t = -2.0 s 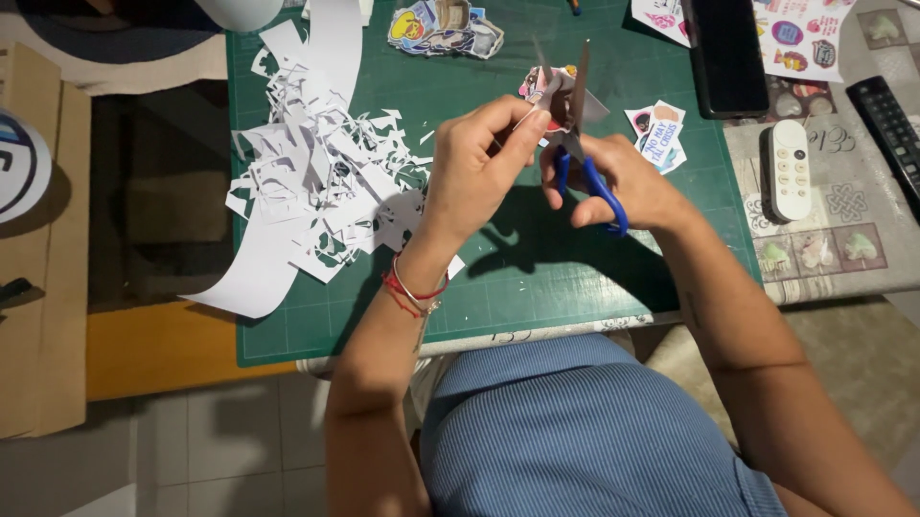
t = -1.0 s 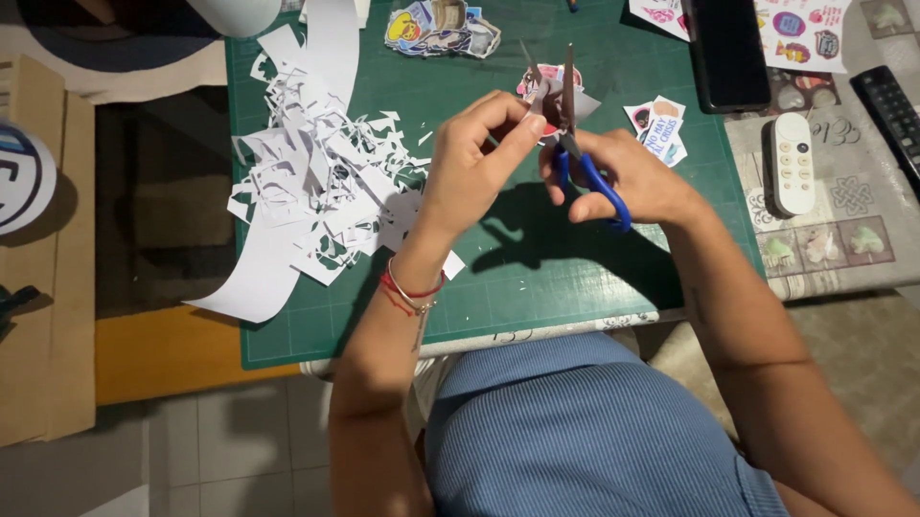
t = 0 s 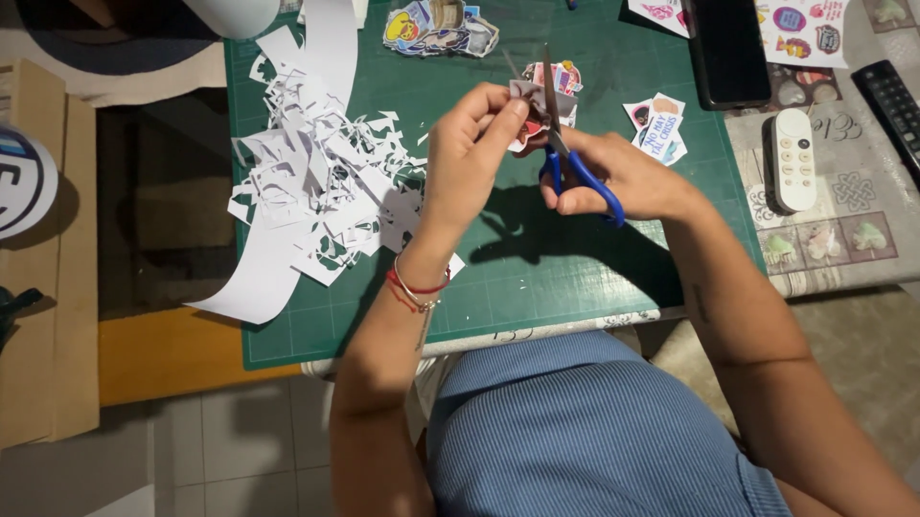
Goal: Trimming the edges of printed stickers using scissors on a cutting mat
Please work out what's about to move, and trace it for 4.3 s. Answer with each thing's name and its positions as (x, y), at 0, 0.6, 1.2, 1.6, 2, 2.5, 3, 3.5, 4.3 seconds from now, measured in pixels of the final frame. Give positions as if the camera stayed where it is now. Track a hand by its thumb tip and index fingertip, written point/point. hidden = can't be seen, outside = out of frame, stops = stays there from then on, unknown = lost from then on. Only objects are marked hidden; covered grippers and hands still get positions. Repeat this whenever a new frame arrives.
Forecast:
red and white printed sticker: (535, 118) (542, 122) (547, 119) (543, 118) (530, 126) (518, 137) (517, 137) (535, 136) (538, 141)
left hand: (522, 107)/(529, 119) (529, 111)/(527, 135) (539, 112)/(534, 141) (533, 111)/(526, 140) (524, 114)/(517, 142) (510, 125)/(501, 153) (509, 126)/(500, 157) (529, 124)/(526, 149) (534, 132)/(536, 154)
right hand: (556, 209)/(526, 164) (560, 214)/(540, 187) (555, 206)/(533, 169) (551, 209)/(540, 178) (545, 217)/(544, 187) (546, 228)/(551, 198) (546, 224)/(550, 197) (546, 225)/(548, 191) (551, 230)/(551, 193)

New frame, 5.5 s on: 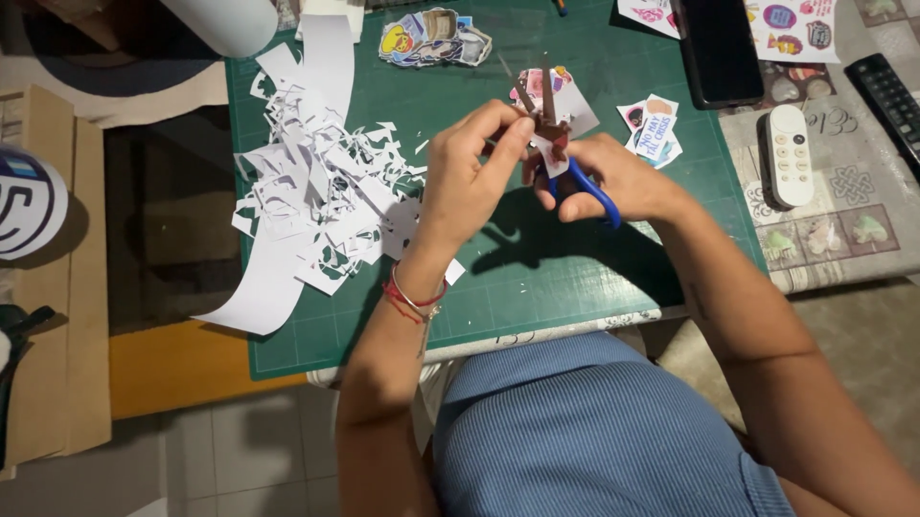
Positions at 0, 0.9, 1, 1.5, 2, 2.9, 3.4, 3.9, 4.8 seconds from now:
blue-handled scissors: (559, 155) (557, 148) (555, 148) (550, 142) (547, 148) (532, 167) (528, 158) stops
red and white printed sticker: (556, 135) (565, 127) (567, 124) (567, 117) (547, 129) (511, 157) (504, 142) (507, 126) (519, 133)
left hand: (527, 122)/(529, 140) (529, 120)/(534, 149) (529, 120)/(535, 154) (535, 121)/(535, 149) (511, 112)/(519, 130) (489, 135)/(485, 153) (494, 133)/(493, 156) (486, 113)/(497, 124) (499, 120)/(504, 135)
right hand: (542, 223)/(542, 192) (551, 231)/(533, 205) (545, 235)/(532, 202) (524, 236)/(518, 182) (533, 221)/(540, 201) (523, 233)/(532, 213) (510, 218)/(521, 197) (513, 218)/(518, 191) (520, 219)/(510, 185)

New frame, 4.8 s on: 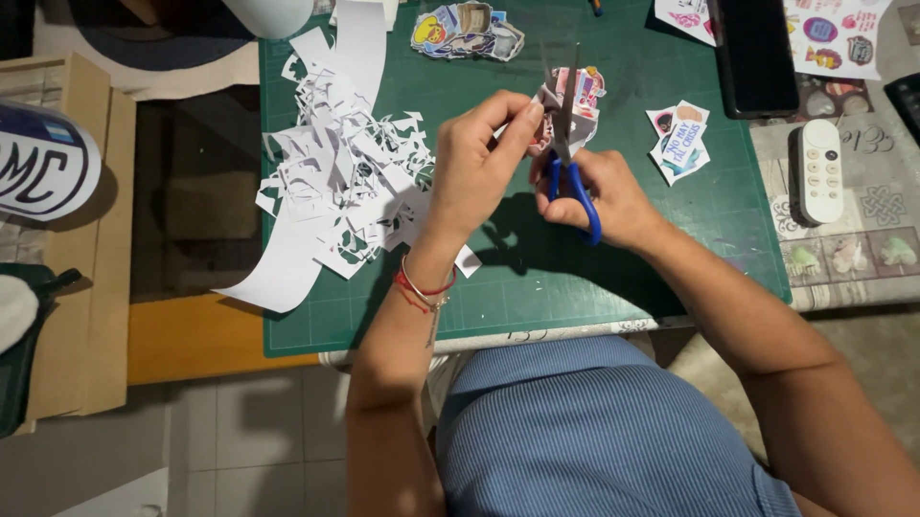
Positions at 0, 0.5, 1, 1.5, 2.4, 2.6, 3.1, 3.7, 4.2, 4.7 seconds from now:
blue-handled scissors: (562, 152) (566, 151) (557, 151) (545, 156) (535, 161) (536, 159) (537, 165) stops
red and white printed sticker: (555, 126) (558, 125) (526, 119) (501, 121) (498, 130) (500, 131) (491, 131) (490, 130) (488, 125) (496, 128)
left hand: (536, 111)/(539, 127) (541, 114)/(550, 125) (531, 126)/(533, 122) (504, 125)/(513, 139) (499, 134)/(484, 159) (504, 140)/(494, 160) (501, 130)/(494, 153) (504, 126)/(499, 138) (496, 122)/(486, 153) (494, 131)/(484, 162)
right hand: (547, 213)/(538, 179) (549, 212)/(547, 186) (543, 216)/(547, 193) (535, 215)/(537, 201) (521, 227)/(525, 197) (522, 223)/(527, 195) (525, 229)/(534, 203) (529, 234)/(535, 209) (530, 234)/(538, 207) (532, 246)/(527, 207)

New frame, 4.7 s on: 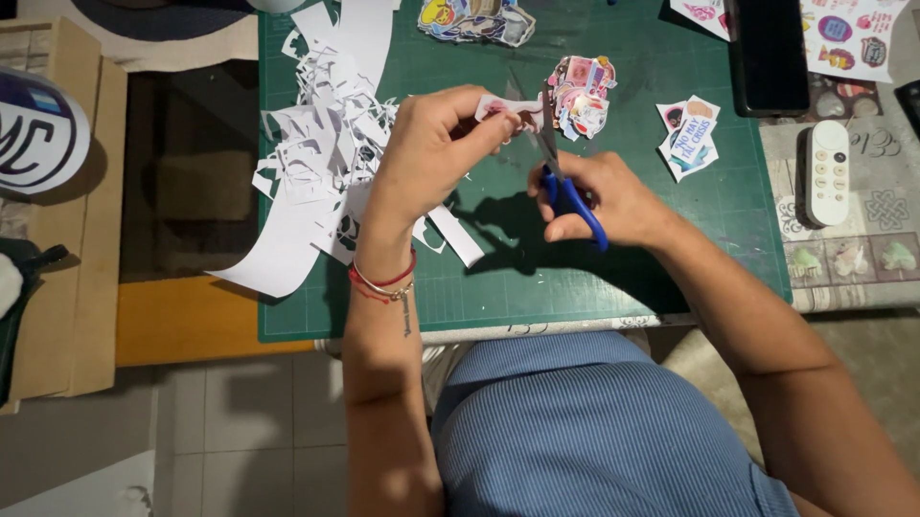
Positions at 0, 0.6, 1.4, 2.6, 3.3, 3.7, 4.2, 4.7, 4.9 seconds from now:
blue-handled scissors: (552, 162) (548, 164) (549, 161) (556, 160) (563, 163) (567, 155) (560, 158) (542, 171) (516, 184)
red and white printed sticker: (512, 115) (510, 125) (511, 126) (532, 143) (545, 149) (558, 155) (544, 157) (516, 168) (481, 169)
left hand: (510, 117)/(498, 150) (514, 131)/(505, 152) (517, 130)/(497, 157) (532, 136)/(534, 155) (542, 136)/(531, 166) (558, 134)/(546, 171) (540, 141)/(537, 170) (509, 158)/(499, 184) (472, 163)/(465, 186)
right hand: (543, 239)/(538, 198) (538, 239)/(535, 196) (544, 240)/(542, 205) (537, 238)/(544, 202) (558, 238)/(538, 199) (543, 242)/(543, 196) (541, 241)/(549, 207) (527, 239)/(539, 217) (516, 236)/(527, 239)

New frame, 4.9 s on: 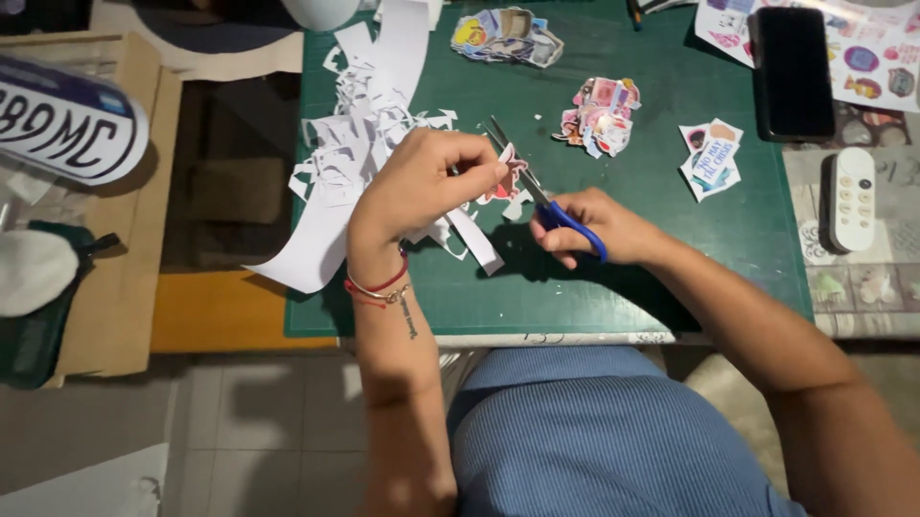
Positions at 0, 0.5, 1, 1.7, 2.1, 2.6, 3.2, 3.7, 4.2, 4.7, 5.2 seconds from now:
blue-handled scissors: (538, 194) (581, 155) (666, 112) (577, 163) (580, 164) (597, 155) (591, 154) (583, 159) (577, 162) (584, 158) (590, 154)
red and white printed sticker: (506, 177) (544, 221) (597, 131) (557, 99) (569, 102) (574, 105) (570, 102) (565, 99) (567, 99) (580, 102) (585, 105)
left hand: (498, 171)/(491, 192) (551, 207)/(529, 217) (587, 162)/(583, 156) (556, 112)/(544, 134) (563, 118)/(550, 136) (575, 120)/(580, 136) (569, 120)/(576, 131) (558, 117)/(560, 131) (553, 112)/(555, 124) (566, 119)/(568, 130) (573, 123)/(573, 135)
right hand: (536, 242)/(546, 247) (554, 203)/(559, 199) (602, 147)/(602, 151) (555, 227)/(553, 183) (559, 225)/(554, 180) (576, 216)/(554, 150) (572, 215)/(558, 169) (563, 223)/(567, 194) (560, 229)/(568, 202) (569, 227)/(561, 189) (582, 230)/(565, 187)

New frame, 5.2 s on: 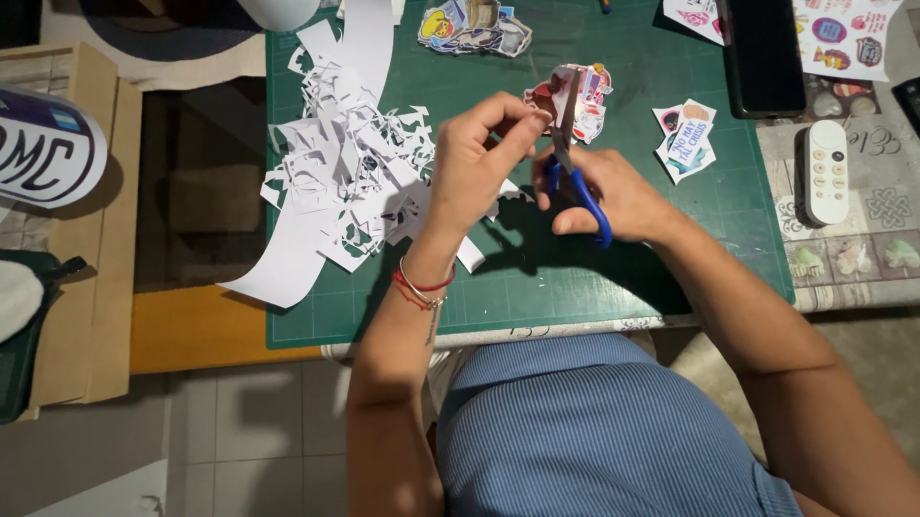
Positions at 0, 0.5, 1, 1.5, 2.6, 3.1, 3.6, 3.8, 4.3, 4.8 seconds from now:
blue-handled scissors: (561, 149) (571, 144) (573, 143) (574, 142) (577, 137) (574, 137) (568, 142) (563, 145) (556, 155) (551, 165)
red and white printed sticker: (551, 101) (540, 97) (545, 104) (546, 102) (544, 110) (541, 101) (536, 98) (534, 91) (533, 91) (529, 106)
left hand: (539, 119)/(541, 131) (548, 121)/(550, 130) (559, 116)/(553, 133) (560, 116)/(554, 132) (559, 118)/(555, 130) (549, 112)/(554, 132) (544, 104)/(549, 128) (535, 110)/(543, 115) (528, 112)/(523, 127) (522, 119)/(518, 139)
right hand: (556, 227)/(539, 183) (560, 221)/(535, 167) (534, 215)/(542, 161) (531, 211)/(543, 160) (539, 200)/(546, 164) (533, 195)/(544, 162) (534, 200)/(545, 172) (544, 209)/(547, 182) (541, 222)/(540, 187) (547, 230)/(536, 202)

